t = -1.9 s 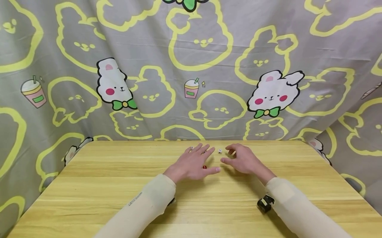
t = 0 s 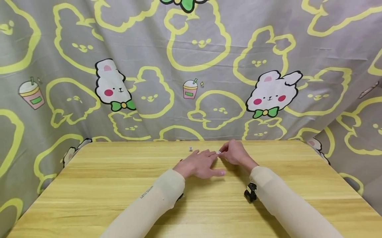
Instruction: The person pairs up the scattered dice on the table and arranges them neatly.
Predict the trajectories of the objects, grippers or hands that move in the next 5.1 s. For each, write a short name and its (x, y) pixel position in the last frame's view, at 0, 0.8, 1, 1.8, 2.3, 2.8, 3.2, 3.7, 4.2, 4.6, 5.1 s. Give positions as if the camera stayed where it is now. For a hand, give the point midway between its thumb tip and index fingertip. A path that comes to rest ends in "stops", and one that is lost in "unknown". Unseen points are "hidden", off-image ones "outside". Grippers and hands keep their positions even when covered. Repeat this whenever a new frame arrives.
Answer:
white die: (219, 153) (218, 164) (218, 166) (215, 174) (211, 180) (208, 185) (203, 196) stops
left hand: (222, 164) (219, 177) (217, 176) (213, 177) (209, 184) (207, 192) (203, 199) stops
right hand: (220, 156) (218, 168) (218, 170) (216, 178) (212, 184) (208, 190) (203, 201) stops

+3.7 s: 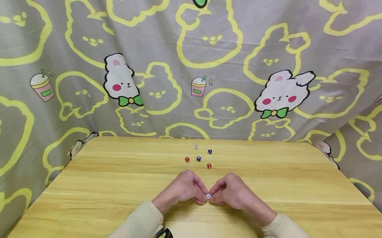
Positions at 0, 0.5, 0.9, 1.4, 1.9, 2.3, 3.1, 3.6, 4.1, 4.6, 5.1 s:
right hand: (210, 201) (209, 201) (209, 201) (209, 201) (209, 201) (211, 197) (211, 161) (207, 149) (202, 146) stops

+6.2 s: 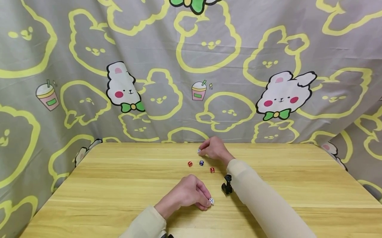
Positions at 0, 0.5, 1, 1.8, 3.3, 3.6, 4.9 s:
white die: (199, 151) (200, 151) (201, 147) (207, 151) (219, 176) (217, 184) (216, 204)
right hand: (199, 152) (200, 152) (201, 149) (207, 153) (219, 180) (218, 188) (217, 211)

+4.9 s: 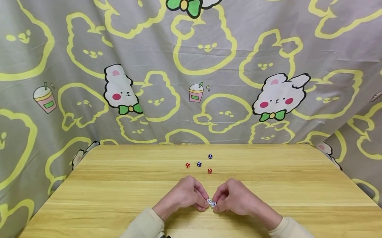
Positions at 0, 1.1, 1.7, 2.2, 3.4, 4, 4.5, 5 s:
left hand: (208, 206) (208, 207) (208, 207) (208, 206) (203, 193) (194, 175) (190, 170) (191, 167)

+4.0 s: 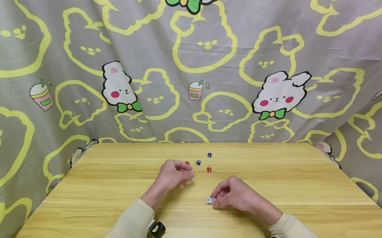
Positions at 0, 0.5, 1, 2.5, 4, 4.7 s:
red die: (187, 163) (187, 163) (187, 163) (187, 162) (193, 171) (200, 179)
left hand: (194, 174) (190, 169) (190, 166) (187, 166) (194, 175) (200, 182)

